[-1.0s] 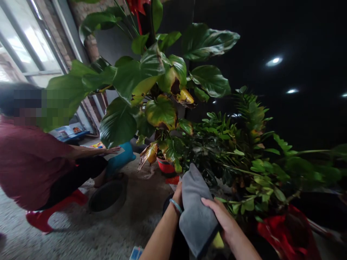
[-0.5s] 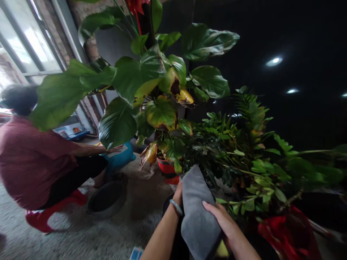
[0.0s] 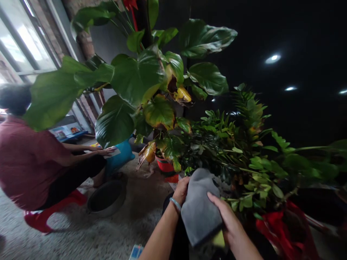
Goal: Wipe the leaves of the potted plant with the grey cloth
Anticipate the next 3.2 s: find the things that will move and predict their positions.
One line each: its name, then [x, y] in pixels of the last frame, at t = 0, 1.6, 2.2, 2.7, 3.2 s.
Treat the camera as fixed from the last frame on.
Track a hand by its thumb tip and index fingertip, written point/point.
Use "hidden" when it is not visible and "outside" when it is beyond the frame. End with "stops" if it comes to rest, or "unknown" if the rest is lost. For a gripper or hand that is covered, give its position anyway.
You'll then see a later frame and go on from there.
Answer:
grey cloth with yellow underside: [201, 207] [205, 196] [208, 197] [223, 210] [213, 219]
left hand: [195, 176]/[190, 182] [197, 177]/[192, 183] [196, 171]/[195, 178] [205, 170]/[202, 175] [201, 179]/[198, 183]
right hand: [207, 189]/[204, 193] [213, 180]/[211, 182] [213, 190]/[212, 192] [231, 193]/[229, 193] [218, 194]/[216, 194]

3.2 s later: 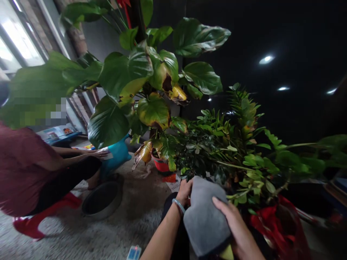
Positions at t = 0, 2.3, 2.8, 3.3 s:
grey cloth with yellow underside: [207, 216] [217, 166] [221, 176] [213, 188]
right hand: [213, 191]/[211, 192] [221, 163]/[219, 164] [228, 167]/[225, 168] [220, 176]/[218, 175]

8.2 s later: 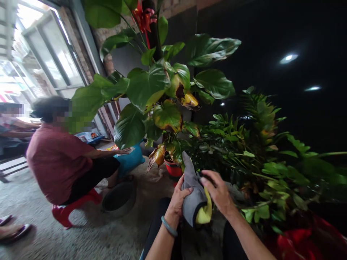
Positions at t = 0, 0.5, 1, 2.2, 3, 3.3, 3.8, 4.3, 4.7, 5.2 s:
grey cloth with yellow underside: [194, 194] [200, 168] [191, 160] [183, 188] [184, 158] [185, 189] [190, 189] [183, 182] [187, 187] [188, 189]
left hand: [194, 189]/[188, 174] [200, 163]/[197, 151] [192, 159]/[188, 149] [186, 179]/[185, 169] [185, 157]/[181, 147] [188, 181]/[186, 170] [191, 186]/[191, 174] [185, 175]/[183, 163] [189, 180]/[188, 169] [190, 184]/[190, 172]
right hand: [206, 177]/[204, 172] [209, 175]/[210, 186] [209, 176]/[210, 182] [210, 179]/[212, 182] [209, 179]/[211, 182] [212, 180]/[216, 181] [213, 178]/[215, 171] [212, 178]/[209, 177] [215, 175]/[210, 177] [216, 174]/[210, 178]

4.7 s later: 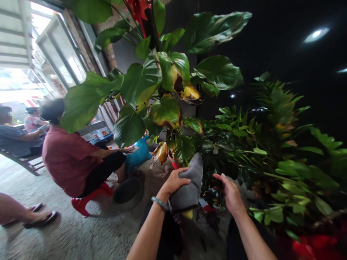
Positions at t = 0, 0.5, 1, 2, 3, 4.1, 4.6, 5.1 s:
grey cloth with yellow underside: [189, 186] [190, 188] [190, 188] [187, 185] [193, 200] [223, 167] [224, 163] [227, 166]
left hand: [191, 179]/[190, 167] [192, 183]/[192, 171] [191, 182]/[192, 169] [189, 177]/[187, 163] [194, 197]/[195, 182] [225, 165]/[225, 148] [226, 161]/[224, 144] [228, 164]/[228, 148]
right hand: [220, 174]/[214, 175] [221, 174]/[214, 176] [222, 174]/[215, 177] [222, 176]/[214, 177] [225, 174]/[219, 177] [239, 181]/[242, 184] [244, 183]/[249, 184] [249, 185]/[252, 183]

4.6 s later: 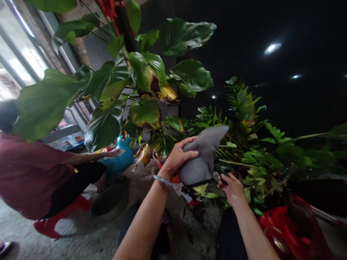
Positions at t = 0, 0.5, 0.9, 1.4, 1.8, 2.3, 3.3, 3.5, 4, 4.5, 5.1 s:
grey cloth with yellow underside: [200, 158] [202, 161] [202, 180] [206, 184] [200, 196] [199, 195] [200, 195] [199, 179] [202, 180] [200, 197] [182, 164]
left hand: [201, 156]/[200, 141] [203, 159]/[203, 144] [203, 175]/[205, 160] [207, 180]/[212, 164] [203, 189]/[209, 175] [200, 189]/[207, 176] [203, 191]/[208, 176] [202, 174]/[203, 158] [205, 175]/[208, 160] [202, 194]/[207, 178] [183, 165]/[181, 150]
right hand: [219, 174]/[223, 175] [223, 175]/[226, 173] [224, 175]/[227, 175] [224, 174]/[228, 176] [222, 175]/[229, 177] [222, 173]/[228, 176] [222, 174]/[230, 178] [224, 173]/[230, 177] [225, 173]/[230, 177] [223, 173]/[225, 174] [200, 167]/[201, 172]

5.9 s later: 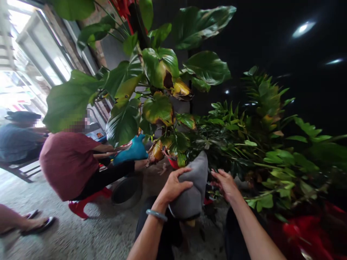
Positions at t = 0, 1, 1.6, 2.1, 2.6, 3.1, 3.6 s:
grey cloth with yellow underside: [191, 188] [192, 178] [176, 183] [181, 171] [180, 165] [177, 170] [176, 176]
left hand: [191, 180]/[191, 167] [192, 175]/[192, 164] [178, 173]/[177, 159] [180, 164]/[178, 153] [178, 159]/[175, 148] [176, 163]/[175, 152] [176, 167]/[177, 155]

